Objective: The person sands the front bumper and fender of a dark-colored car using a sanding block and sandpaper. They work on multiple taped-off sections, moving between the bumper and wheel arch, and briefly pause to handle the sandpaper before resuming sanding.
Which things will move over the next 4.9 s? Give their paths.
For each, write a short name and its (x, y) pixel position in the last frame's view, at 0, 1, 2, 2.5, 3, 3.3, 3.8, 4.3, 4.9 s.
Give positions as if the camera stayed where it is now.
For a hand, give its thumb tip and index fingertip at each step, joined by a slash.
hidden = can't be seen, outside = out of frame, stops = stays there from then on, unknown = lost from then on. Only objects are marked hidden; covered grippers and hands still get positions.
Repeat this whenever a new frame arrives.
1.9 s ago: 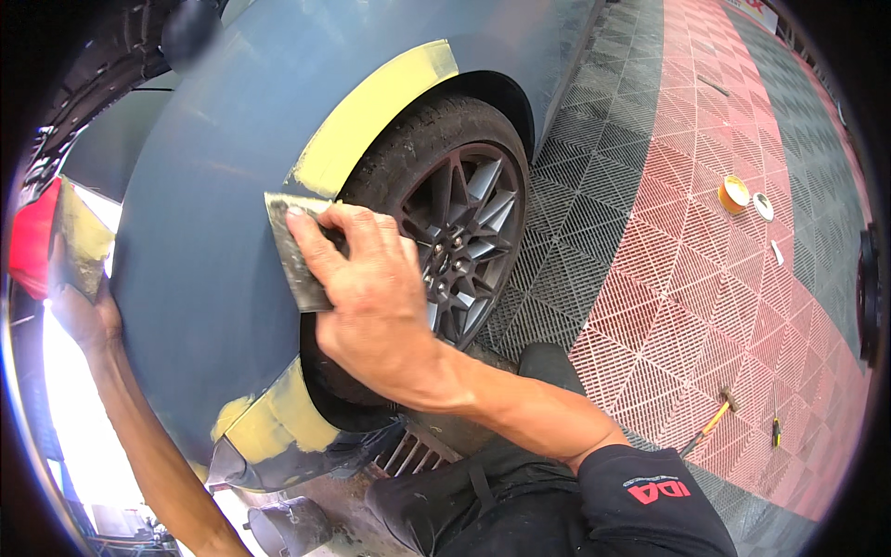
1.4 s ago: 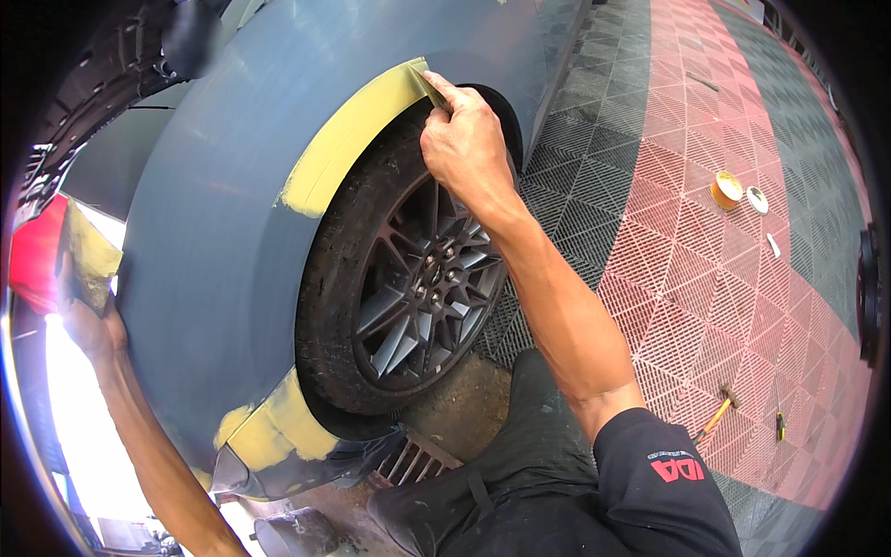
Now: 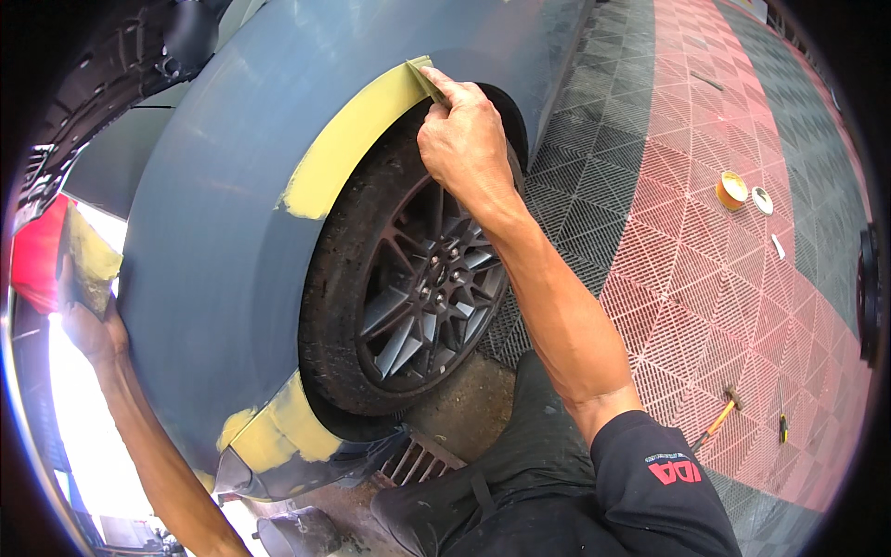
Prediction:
larger metal putty spreader: (430, 85) (317, 267) (370, 173) (335, 277) (431, 443) (454, 402) (348, 257) (435, 109) (485, 434)
smaller metal putty spreader: (91, 262) (87, 261) (85, 264) (86, 259) (313, 386) (372, 458) (352, 521) (384, 517) (461, 472)
left hand: (67, 274)/(68, 250) (64, 269)/(68, 245) (63, 272)/(65, 246) (64, 267)/(68, 245) (240, 388)/(229, 349) (338, 449)/(337, 423) (321, 517)/(329, 507) (364, 517)/(360, 496) (439, 462)/(441, 434)
right hand: (437, 105)/(426, 78) (327, 299)/(283, 242) (379, 193)/(360, 142) (341, 305)/(301, 257) (451, 489)/(430, 526) (466, 439)/(435, 450) (341, 285)/(359, 222) (445, 91)/(467, 73) (467, 409)/(459, 389)

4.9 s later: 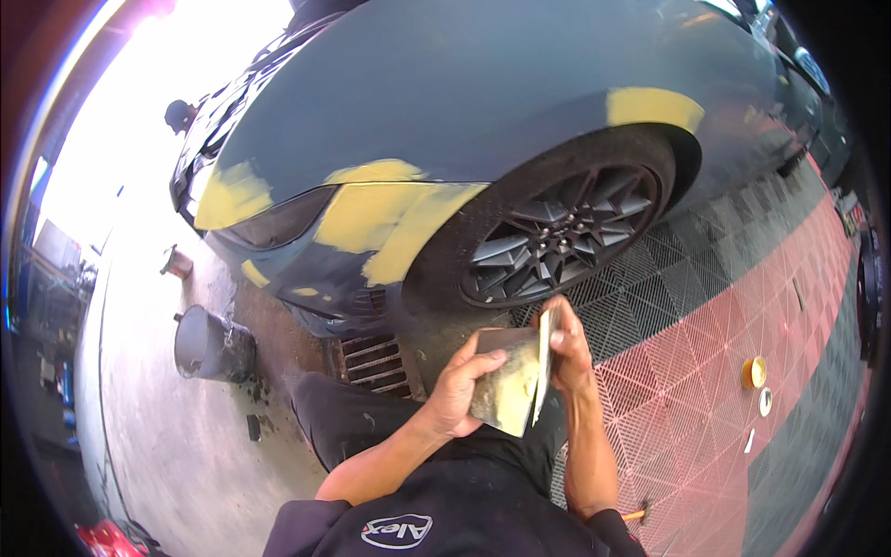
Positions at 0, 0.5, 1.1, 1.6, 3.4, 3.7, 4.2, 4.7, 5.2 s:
larger metal putty spreader: (544, 362) (548, 328) (508, 347) (516, 278) (253, 474) (205, 515) outside hidden hidden
smaller metal putty spreader: (505, 379) (492, 352) (397, 336) (362, 361) (239, 553) outside outside hidden hidden
left hand: (499, 357)/(512, 336) (464, 336)/(466, 324) (383, 330)/(379, 316) (344, 356)/(335, 336) (228, 538)/(243, 528) (191, 535)/(206, 527) (168, 547)/(173, 534) unknown
right hand: (557, 330)/(546, 315) (553, 354)/(580, 315) (521, 347)/(522, 307) (528, 298)/(522, 254) (239, 436)/(256, 447) (186, 470)/(211, 490) outside unknown

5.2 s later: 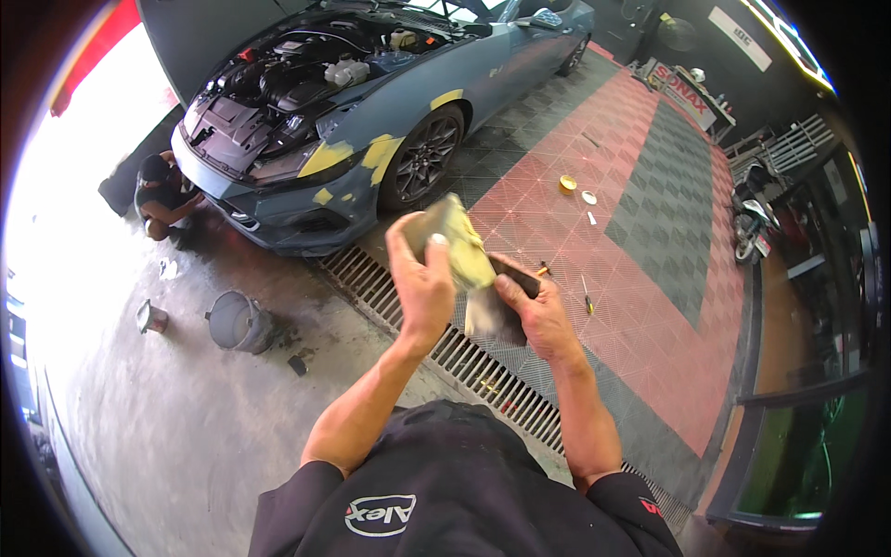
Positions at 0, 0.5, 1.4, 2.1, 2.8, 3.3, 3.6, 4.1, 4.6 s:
larger metal putty spreader: (498, 302) (452, 312) (400, 381) (413, 469) (536, 426) (541, 470) (525, 445) (490, 393) (535, 372)
smaller metal putty spreader: (451, 244) (426, 321) (394, 373) (398, 405) (485, 486) (479, 441) (469, 443) (446, 377) (473, 403)
left hand: (432, 237)/(416, 215) (411, 313)/(403, 291) (371, 364)/(361, 336) (391, 412)/(406, 388) (480, 467)/(489, 461) (473, 425)/(469, 417) (475, 428)/(465, 415) (450, 360)/(470, 377) (480, 376)/(488, 387)
right hand: (496, 281)/(487, 260) (465, 331)/(482, 279) (390, 394)/(436, 335) (399, 460)/(394, 442) (552, 401)/(533, 400) (536, 469)/(543, 461) (510, 446)/(508, 434) (484, 423)/(481, 406) (554, 349)/(546, 357)

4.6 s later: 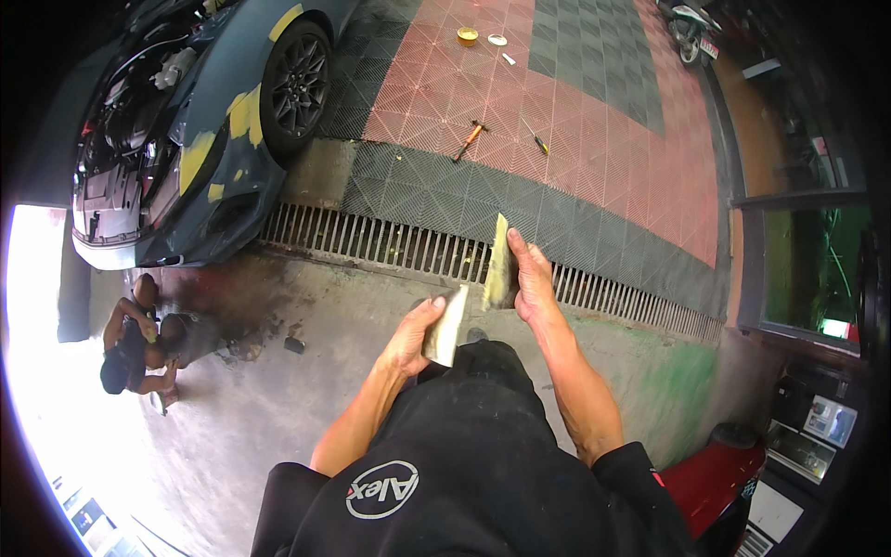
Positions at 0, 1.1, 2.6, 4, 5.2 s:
larger metal putty spreader: (498, 265) hidden (728, 156) (762, 210) (753, 121)
smaller metal putty spreader: (445, 327) hidden (714, 167) (743, 211) (753, 158)
left hand: (439, 296)/(454, 302) (502, 313)/(501, 293) (715, 151)/(715, 158) (751, 220)/(731, 203) (750, 139)/(745, 142)
right hand: (509, 232)/(506, 240) (511, 314)/(510, 297) (744, 192)/(722, 180) (763, 211)/(759, 209) (755, 125)/(753, 120)

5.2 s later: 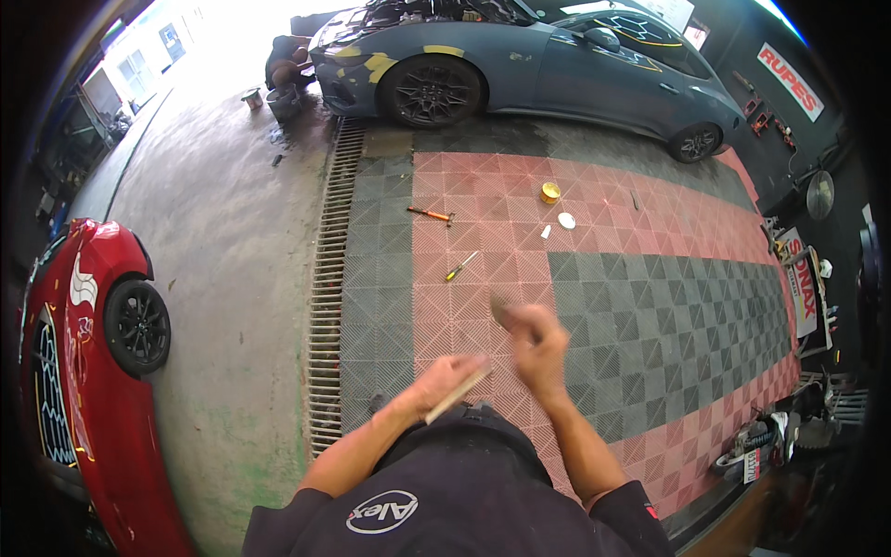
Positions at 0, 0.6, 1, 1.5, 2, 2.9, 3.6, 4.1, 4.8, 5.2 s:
larger metal putty spreader: (504, 312) (597, 371) (603, 321) (570, 216) (606, 174) (610, 137) (592, 156) (559, 181) (555, 194) (552, 191)
smaller metal putty spreader: (458, 394) (548, 338) (583, 293) (545, 207) (584, 169) (559, 113) (527, 174) (556, 203) (560, 195) (561, 196)
left hand: (486, 361)/(490, 376) (557, 303)/(543, 316) (586, 274)/(571, 278) (545, 196)/(543, 196) (582, 155)/(580, 158) (555, 107)/(547, 106) (524, 170)/(520, 174) (554, 202)/(550, 204) (558, 194)/(555, 197) (559, 194)/(556, 197)
right hand: (504, 325)/(508, 311) (599, 327)/(593, 344) (605, 274)/(591, 288) (573, 226)/(566, 215) (602, 157)/(601, 163) (615, 126)/(610, 136) (594, 154)/(595, 155) (560, 180)/(561, 182) (554, 190)/(554, 193) (553, 188)/(553, 191)

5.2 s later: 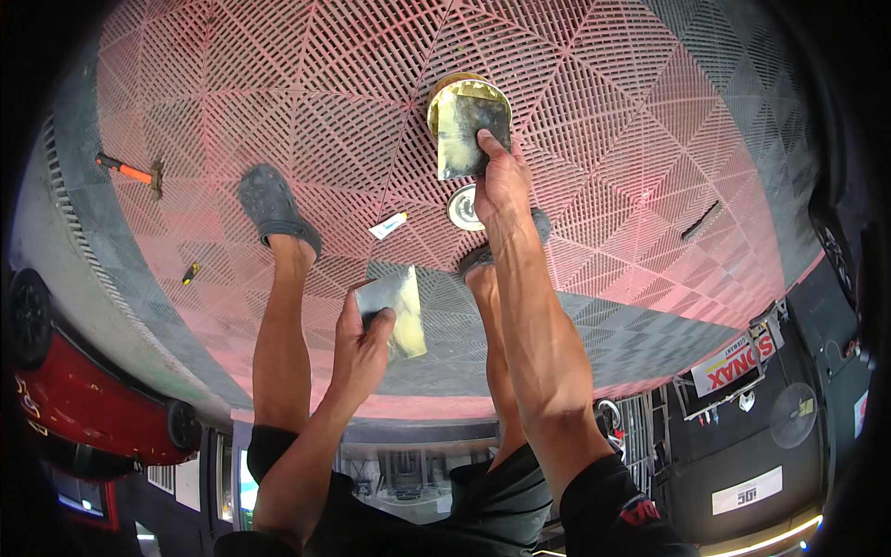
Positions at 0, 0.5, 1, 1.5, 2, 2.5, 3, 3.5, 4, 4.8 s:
larger metal putty spreader: (471, 135) (491, 273) (480, 324) (390, 230) (257, 233) (285, 237) (355, 265) (367, 270) stops
smaller metal putty spreader: (393, 313) (384, 306) (402, 355) (345, 329) (265, 302) (286, 306) (360, 335) (378, 338) (376, 340) (371, 342)
small white hardener tube: (388, 226) (388, 226) (388, 226) (392, 225) (395, 225) (433, 261) (421, 379) (436, 386) (433, 387) (438, 370)
left hand: (389, 310)/(385, 289) (368, 302)/(376, 276) (387, 344)/(397, 312) (328, 330)/(344, 305) (249, 304)/(258, 284) (269, 305)/(285, 274) (340, 320)/(358, 303) (362, 329)/(381, 314) (360, 332)/(379, 315) (352, 335)/(371, 318)
right hand: (482, 130)/(485, 122) (494, 297)/(501, 265) (494, 354)/(470, 346) (433, 233)/(406, 214) (384, 215)/(395, 228) (413, 272)/(420, 262) (416, 391)/(403, 364) (431, 392)/(420, 375) (430, 395)/(420, 380) (449, 383)/(428, 362)

